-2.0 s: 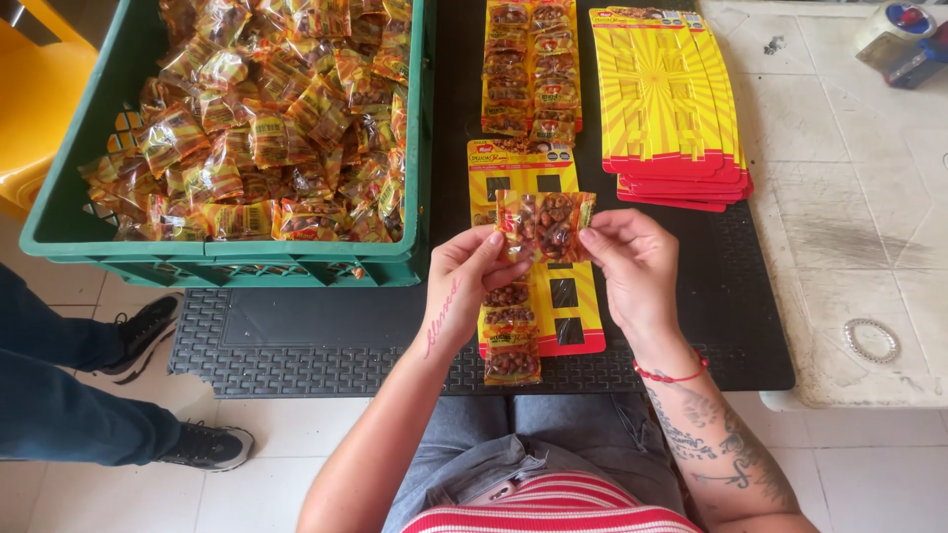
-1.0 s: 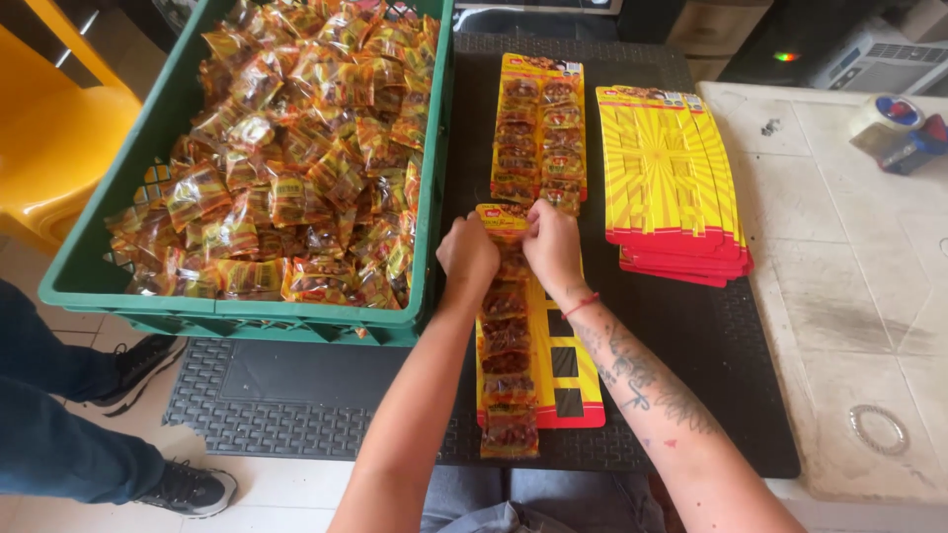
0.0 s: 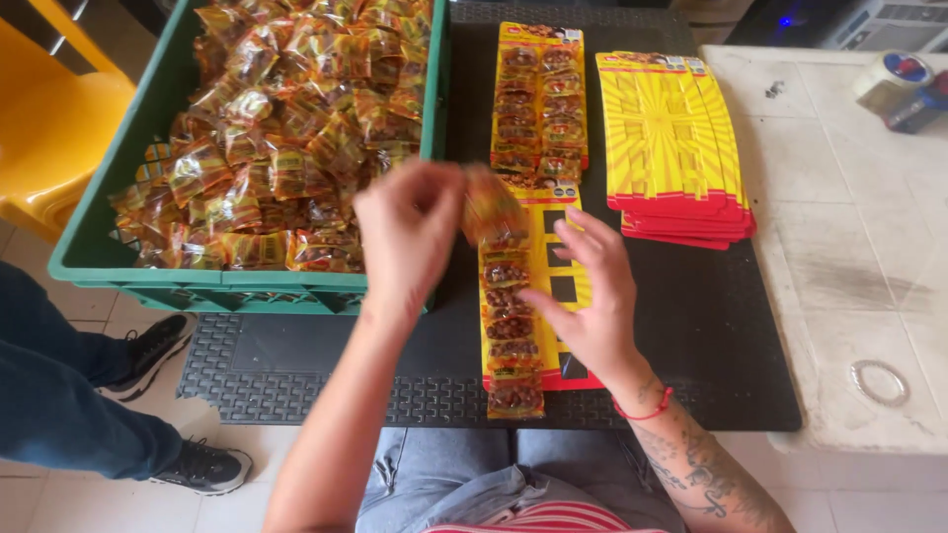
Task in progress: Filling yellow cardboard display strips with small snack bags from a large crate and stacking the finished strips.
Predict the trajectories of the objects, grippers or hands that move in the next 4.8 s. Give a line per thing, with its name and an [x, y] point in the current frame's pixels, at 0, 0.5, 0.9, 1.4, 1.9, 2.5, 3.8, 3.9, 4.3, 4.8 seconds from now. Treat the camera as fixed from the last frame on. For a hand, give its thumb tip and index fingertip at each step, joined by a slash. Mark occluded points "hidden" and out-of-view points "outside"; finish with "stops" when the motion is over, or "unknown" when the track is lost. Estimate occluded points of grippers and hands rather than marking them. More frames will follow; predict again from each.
small snack bag: [490, 207] [566, 366] [580, 406] [578, 377] [580, 401] stops
small snack bag: hidden hidden hidden hidden hidden [544, 303] [595, 375] [586, 376] [574, 343] [574, 347]
left hand: [456, 176]/[467, 182] [572, 305]/[573, 304] [567, 375]/[565, 380] [553, 348]/[554, 344] [397, 232]/[401, 204] [550, 346]/[524, 338] [589, 366]/[581, 330] [571, 364]/[568, 354] [548, 311]/[544, 307] [406, 234]/[414, 216]
right hand: [526, 282]/[552, 227] [569, 320]/[565, 326] [592, 374]/[589, 370] [592, 343]/[597, 338] [558, 371]/[562, 355] [555, 308]/[551, 301] [589, 360]/[591, 355] [593, 352]/[588, 356] [576, 311]/[587, 310] [544, 345]/[544, 316]

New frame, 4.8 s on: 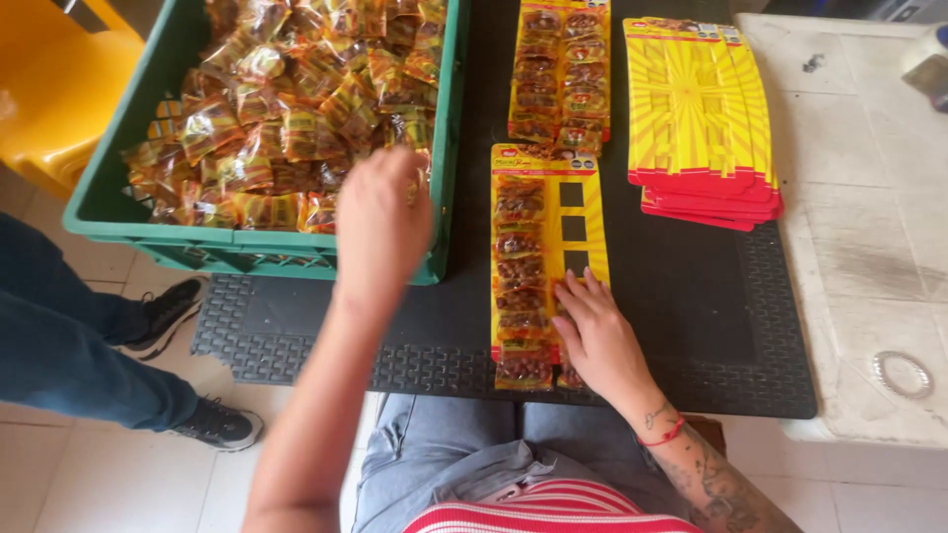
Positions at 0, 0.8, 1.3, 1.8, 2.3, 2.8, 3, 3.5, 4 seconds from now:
small snack bag: hidden [462, 146] [581, 296] [564, 289] [570, 280] stops
small snack bag: hidden hidden hidden hidden hidden [480, 118] [568, 253] [586, 266] [592, 302]
left hand: [418, 197]/[427, 177] [464, 168]/[451, 155] [571, 268]/[565, 266] [543, 229]/[556, 222] [410, 128]/[386, 127] [457, 147]/[437, 88] [547, 229]/[558, 212] [557, 269]/[550, 294] [593, 282]/[581, 271]
right hand: [555, 315]/[555, 287] [589, 271]/[599, 228] [594, 267]/[600, 265] [556, 274]/[558, 261] [550, 292]/[546, 265] [588, 251]/[601, 209] [568, 250]/[573, 224] [627, 242]/[615, 252] [591, 278]/[599, 273]

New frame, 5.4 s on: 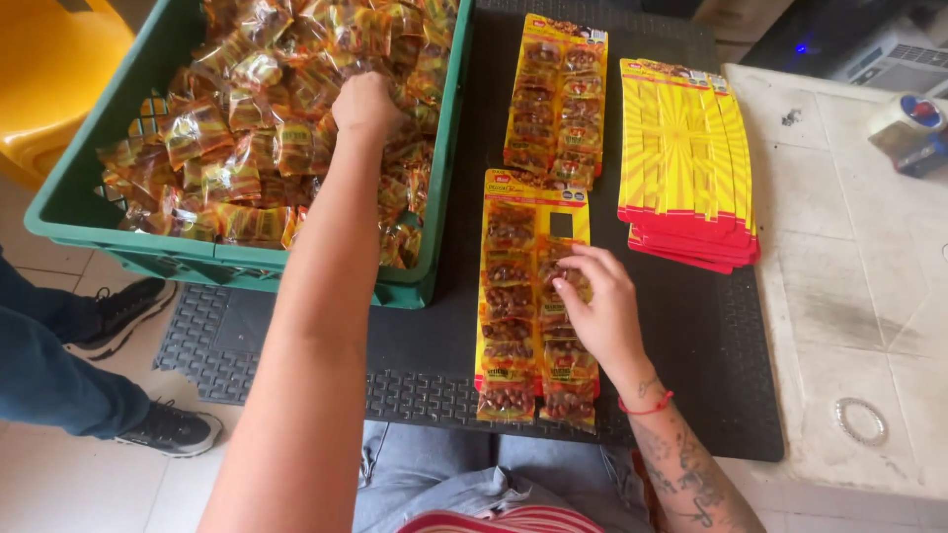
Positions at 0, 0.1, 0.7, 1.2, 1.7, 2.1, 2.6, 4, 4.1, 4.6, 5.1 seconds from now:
yellow cardboard display strip: [536, 277] [536, 277] [536, 277] [536, 277] [545, 286] [533, 297] [589, 72] [571, 100] stops
small snack bag: [511, 228] [511, 228] [511, 228] [515, 229] [518, 230] [505, 246] [569, 18] [556, 50] stops
small snack bag: [567, 406] [567, 406] [567, 406] [567, 406] [572, 419] [572, 429] [584, 205] [591, 174] stops
small snack bag: [569, 363] [569, 363] [569, 363] [569, 363] [571, 369] [568, 379] [589, 170] [591, 138] stops
small snack bag: [561, 314] [561, 314] [561, 314] [561, 314] [565, 320] [560, 330] [596, 129] [594, 107] stops
small snack bag: [560, 266] [560, 266] [560, 266] [560, 266] [563, 280] [556, 288] [608, 89] [598, 80] stops
small snack bag: hidden [401, 104] [563, 316] [559, 236] [557, 240] [549, 242] [621, 41] [601, 58] stops
stack of empty yellow display strips: [686, 160] [686, 160] [686, 160] [686, 160] [686, 160] [686, 160] [686, 160] [705, 188] [717, 210] [683, 318] [690, 318]
left hand: [389, 121]/[386, 114] [377, 85]/[383, 88] [581, 296]/[566, 279] [553, 209]/[552, 216] [555, 251]/[528, 204] [550, 306]/[511, 225] [536, 225]/[514, 179] [559, 274]/[566, 259] [565, 279]/[571, 262] [630, 417]/[638, 330] [625, 415]/[635, 330]
right hand: [559, 282]/[561, 267] [571, 273]/[570, 266] [583, 292]/[585, 285] [591, 216]/[592, 210] [570, 225]/[593, 215] [550, 263]/[563, 235] [631, 46]/[673, 5] [674, 220]/[684, 226] [676, 240]/[685, 254] [690, 229]/[728, 216] [692, 217]/[716, 204]

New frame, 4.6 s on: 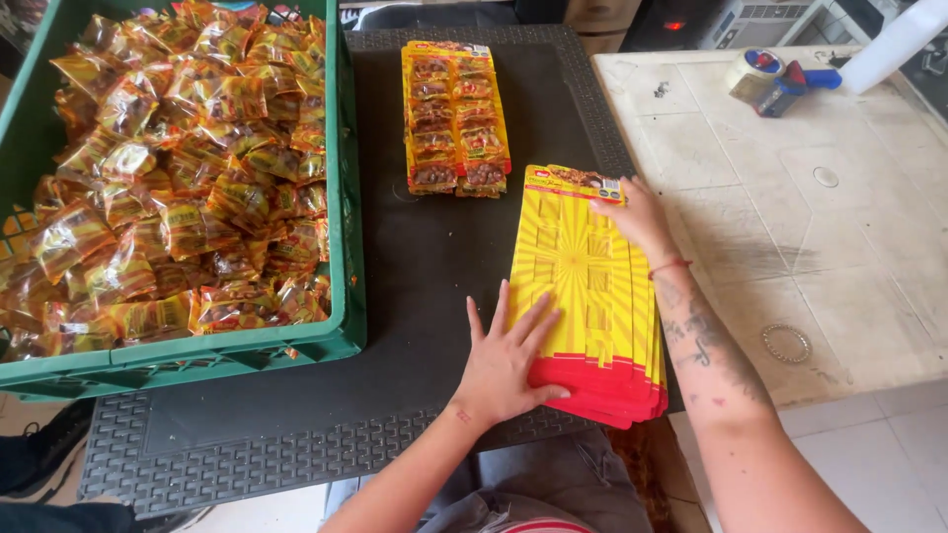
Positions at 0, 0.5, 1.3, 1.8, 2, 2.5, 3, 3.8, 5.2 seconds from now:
stack of empty yellow display strips: [588, 289] [590, 288] [590, 288] [590, 288] [590, 288] [590, 288] [584, 281] [587, 157] [587, 157]
yellow cardboard display strip: [576, 274] [570, 270] [571, 265] [571, 271] [567, 281] [505, 433] [474, 384] [465, 299] [452, 282]
left hand: [571, 394]/[559, 310] [567, 393]/[557, 311] [574, 392]/[559, 312] [559, 210]/[565, 206] [565, 213]/[562, 217] [428, 423]/[437, 396] [420, 297]/[444, 268] [498, 297]/[464, 252] [453, 325]/[461, 302]
right hand: [587, 203]/[619, 183] [588, 192]/[606, 174] [594, 182]/[610, 166] [638, 173]/[602, 194] [604, 190]/[597, 190] [606, 198]/[594, 188] [548, 396]/[569, 312] [360, 229]/[348, 192] [510, 314]/[497, 257]

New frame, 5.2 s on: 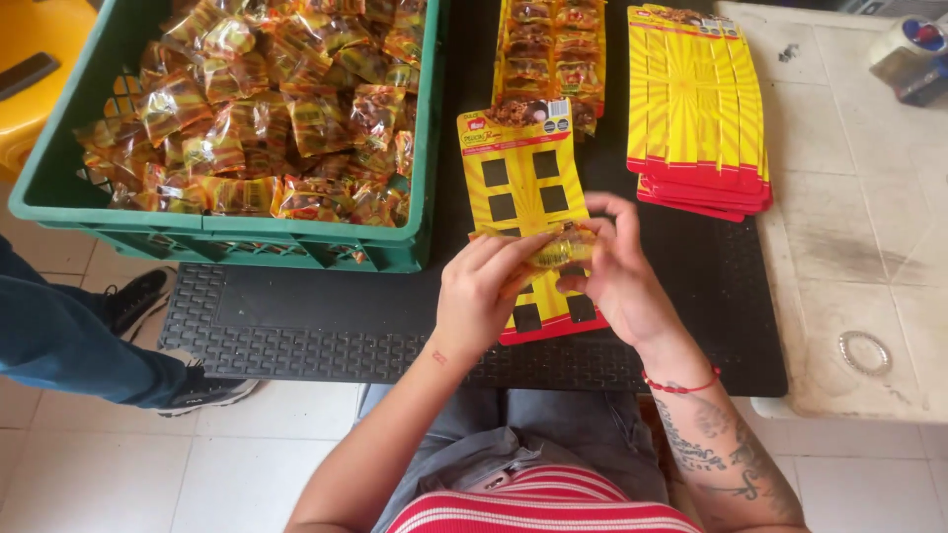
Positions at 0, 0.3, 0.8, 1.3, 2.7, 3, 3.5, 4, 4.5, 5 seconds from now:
small snack bag: [563, 249] [583, 270] [594, 279] [862, 241] [866, 255] stops
small snack bag: [496, 252] [471, 211] [222, 82] stops
small snack bag: hidden hidden hidden hidden [549, 291] [548, 300] [544, 361] [535, 332] [521, 339] [521, 339]
left hand: [530, 262]/[545, 240] [463, 199]/[485, 190] [583, 307]/[549, 276] [368, 169]/[376, 165] [531, 309]/[529, 314] [542, 345]/[528, 303] [541, 343]/[529, 340] [513, 308]/[500, 307] [328, 136]/[337, 123] [371, 175]/[370, 140]
right hand: [597, 260]/[587, 202] [551, 282]/[550, 260] [591, 281]/[595, 268] [892, 251]/[882, 238] [587, 257]/[585, 264] [579, 268]/[579, 272] [550, 331]/[562, 295] [543, 299]/[550, 287] [486, 378]/[496, 312] [518, 354]/[529, 314]

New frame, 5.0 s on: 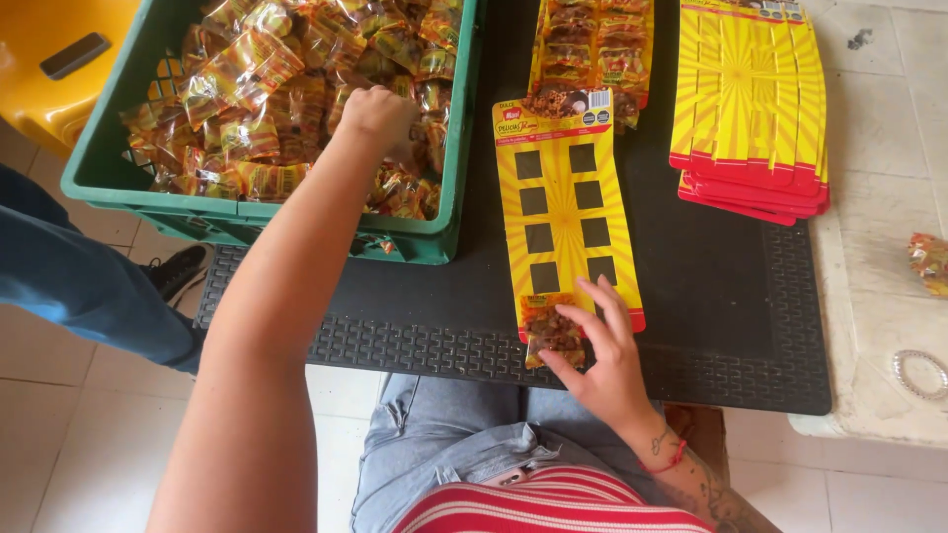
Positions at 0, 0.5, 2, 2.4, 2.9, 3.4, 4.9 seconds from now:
small snack bag: hidden [481, 144] [544, 293] stops
small snack bag: hidden hidden hidden hidden [535, 240] [556, 268] [535, 253]
left hand: [403, 161]/[404, 125] [509, 155]/[490, 133] [438, 172]/[432, 177] [314, 114]/[280, 66] [536, 258]/[522, 226] [526, 257]/[530, 252] [391, 143]/[381, 127]
right hand: [545, 349]/[558, 310] [565, 250]/[569, 213] [523, 287]/[527, 274] [545, 291]/[555, 266] [563, 245]/[564, 238] [577, 284]/[581, 282] [535, 248]/[530, 234]

